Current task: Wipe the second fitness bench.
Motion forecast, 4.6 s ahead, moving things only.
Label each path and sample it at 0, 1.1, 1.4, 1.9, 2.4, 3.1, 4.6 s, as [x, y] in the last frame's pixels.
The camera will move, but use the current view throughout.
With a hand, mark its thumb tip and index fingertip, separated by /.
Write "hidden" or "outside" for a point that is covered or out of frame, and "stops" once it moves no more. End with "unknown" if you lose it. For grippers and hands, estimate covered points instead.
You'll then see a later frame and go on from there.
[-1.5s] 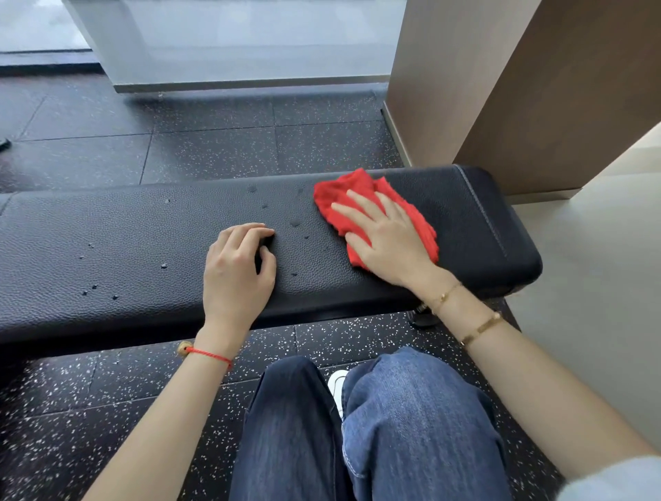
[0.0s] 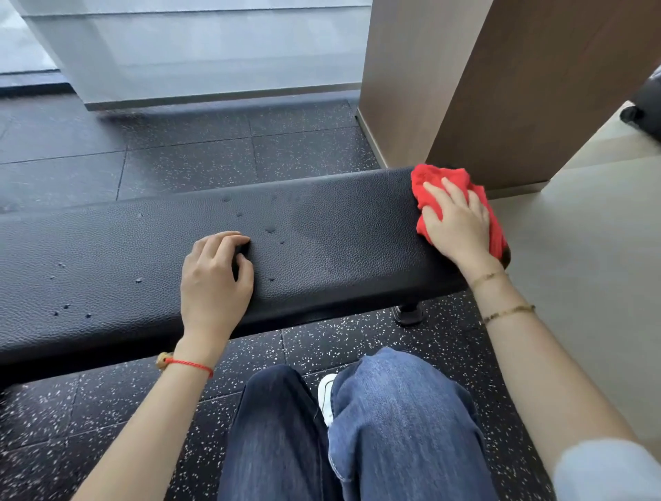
red cleaning cloth: [456, 207] [413, 213] [417, 182] [460, 217] [391, 230] [377, 218] [371, 217]
right hand: [428, 210]/[428, 187] [396, 229]/[386, 203] [389, 184]/[384, 164] [436, 224]/[433, 199] [371, 253]/[357, 225] [359, 237]/[345, 212] [344, 236]/[336, 208]

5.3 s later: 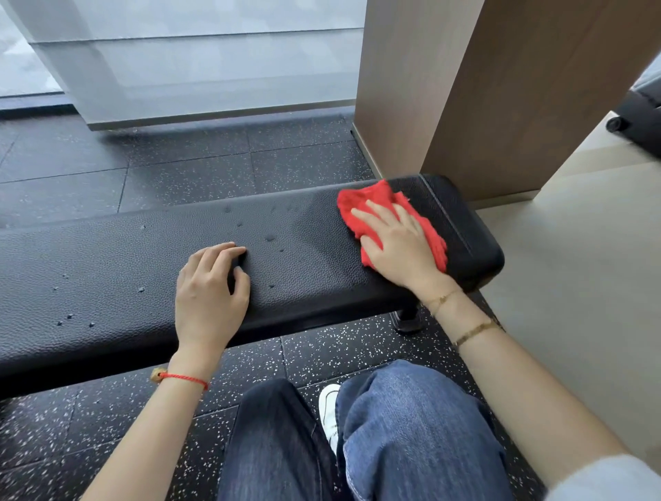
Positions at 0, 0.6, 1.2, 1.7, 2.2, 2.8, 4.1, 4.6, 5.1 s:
red cleaning cloth: [388, 222] [423, 194] [357, 198] [317, 218] [286, 226] [332, 232] [340, 212] [324, 248] [294, 247]
left hand: [235, 272]/[238, 253] [236, 271]/[239, 254] [226, 272]/[231, 256] [207, 277]/[209, 261] stops
right hand: [365, 238]/[356, 214] [394, 195]/[394, 177] [332, 205]/[325, 185] [299, 235]/[283, 213] [275, 246]/[254, 225] [314, 252]/[298, 227] [315, 223]/[304, 201] [313, 273]/[291, 247] [281, 274]/[260, 248]

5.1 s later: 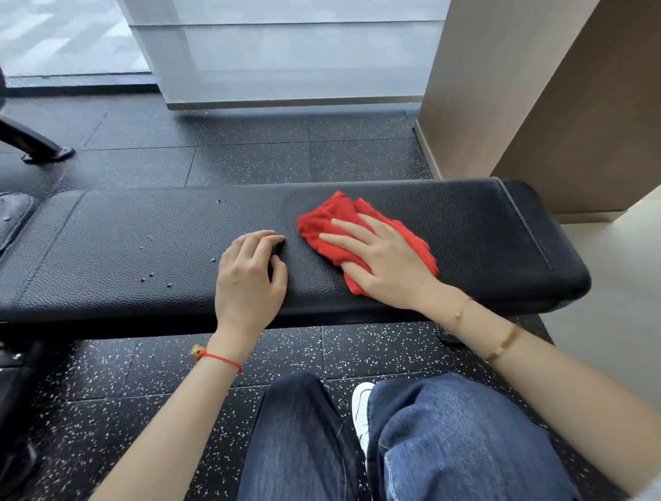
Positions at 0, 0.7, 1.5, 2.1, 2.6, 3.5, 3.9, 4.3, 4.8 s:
red cleaning cloth: [362, 240] [379, 233] [432, 224] [460, 241] [455, 247] [530, 227] [431, 214] [504, 213] [453, 245]
left hand: [272, 259]/[276, 242] [272, 258]/[276, 243] [277, 256]/[278, 242] [323, 261]/[324, 243] stops
right hand: [345, 265]/[327, 236] [361, 259]/[343, 230] [409, 240]/[398, 211] [440, 256]/[429, 226] [437, 269]/[421, 238] [499, 226]/[501, 201] [409, 231]/[397, 205] [476, 217]/[472, 193] [433, 266]/[418, 236]

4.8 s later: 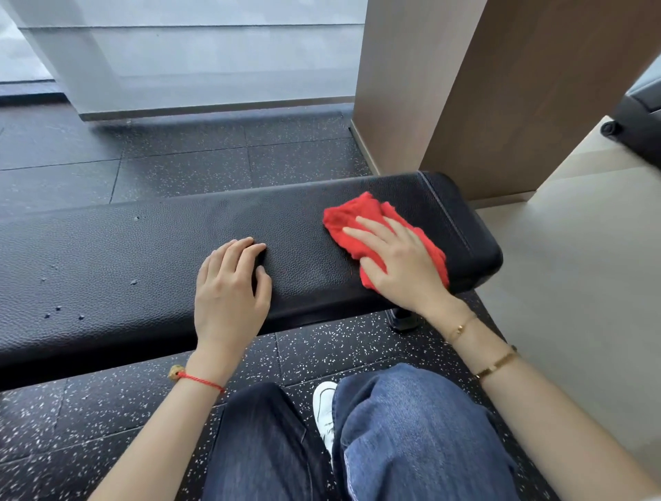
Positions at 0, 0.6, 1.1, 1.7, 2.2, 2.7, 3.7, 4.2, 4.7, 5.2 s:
red cleaning cloth: [381, 238] [395, 188] [329, 218] [237, 234] [189, 241] [120, 255] [140, 251] [259, 242] [208, 267] [113, 261]
left hand: [257, 268]/[255, 248] [257, 268]/[256, 248] [232, 274]/[235, 256] [28, 312]/[31, 290] outside/[6, 269] [0, 296]/[5, 269] outside/[2, 273] stops
right hand: [365, 260]/[348, 232] [370, 191]/[363, 173] [312, 235]/[293, 212] [223, 255]/[197, 234] [180, 271]/[149, 250] [105, 293]/[69, 271] [101, 274]/[99, 239] [228, 252]/[234, 222] [185, 285]/[178, 250] [87, 293]/[70, 258]

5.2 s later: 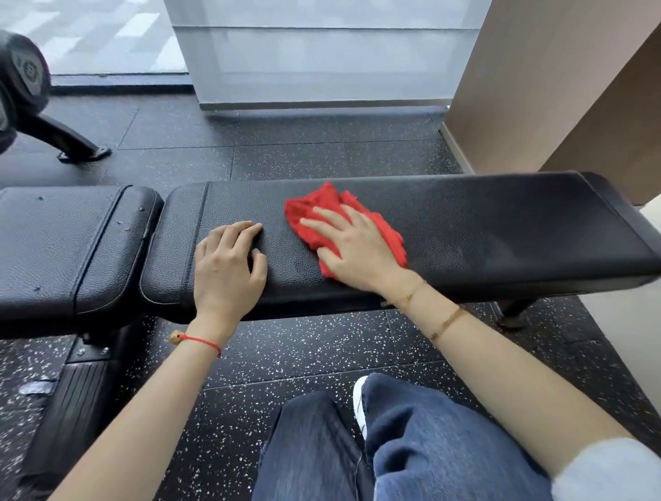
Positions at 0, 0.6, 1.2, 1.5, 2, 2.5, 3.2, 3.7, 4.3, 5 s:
red cleaning cloth: [341, 227] [320, 213] [313, 208] [399, 228] [363, 246] [413, 216] [361, 202] [355, 203] [303, 211] [350, 218]
left hand: [256, 251]/[254, 227] [256, 251]/[253, 228] [254, 251]/[253, 228] [254, 251]/[253, 229] [256, 251]/[254, 230] [256, 253]/[254, 230] [256, 252]/[254, 230] [252, 249]/[255, 231] [171, 248]/[182, 234] [182, 248]/[185, 236]
right hand: [321, 251]/[305, 221] [300, 233]/[284, 207] [293, 228]/[277, 202] [379, 242]/[368, 214] [346, 271]/[327, 239] [383, 225]/[379, 198] [335, 217]/[326, 190] [333, 215]/[321, 191] [287, 229]/[268, 206] [324, 230]/[318, 203]

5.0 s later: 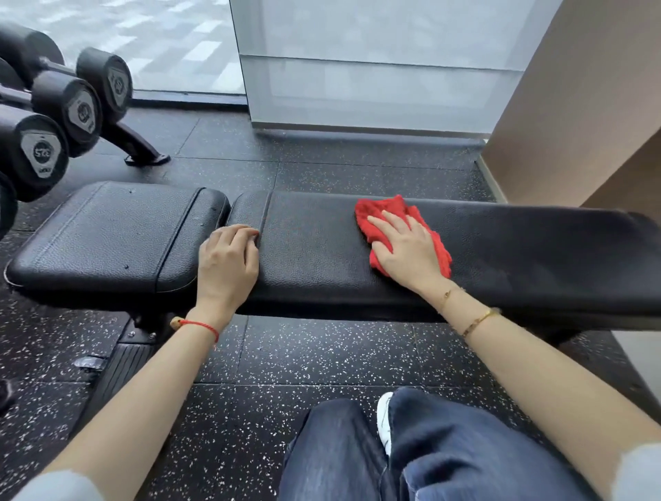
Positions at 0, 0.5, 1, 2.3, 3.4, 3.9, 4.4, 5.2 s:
red cleaning cloth: [400, 234] [396, 257] [358, 244] [224, 195] [132, 188] [140, 229] [153, 216] [121, 202]
left hand: [250, 245]/[251, 236] [298, 261]/[294, 243] [299, 260]/[297, 240] [88, 244]/[91, 229] [89, 243]/[90, 228] [75, 269]/[62, 245] [72, 264]/[63, 246] [63, 250]/[62, 243]
right hand: [375, 243]/[370, 218] [379, 268]/[366, 242] [345, 260]/[328, 236] [202, 208]/[188, 188] [115, 204]/[93, 193] [127, 253]/[95, 240] [133, 241]/[109, 224] [112, 222]/[84, 209]

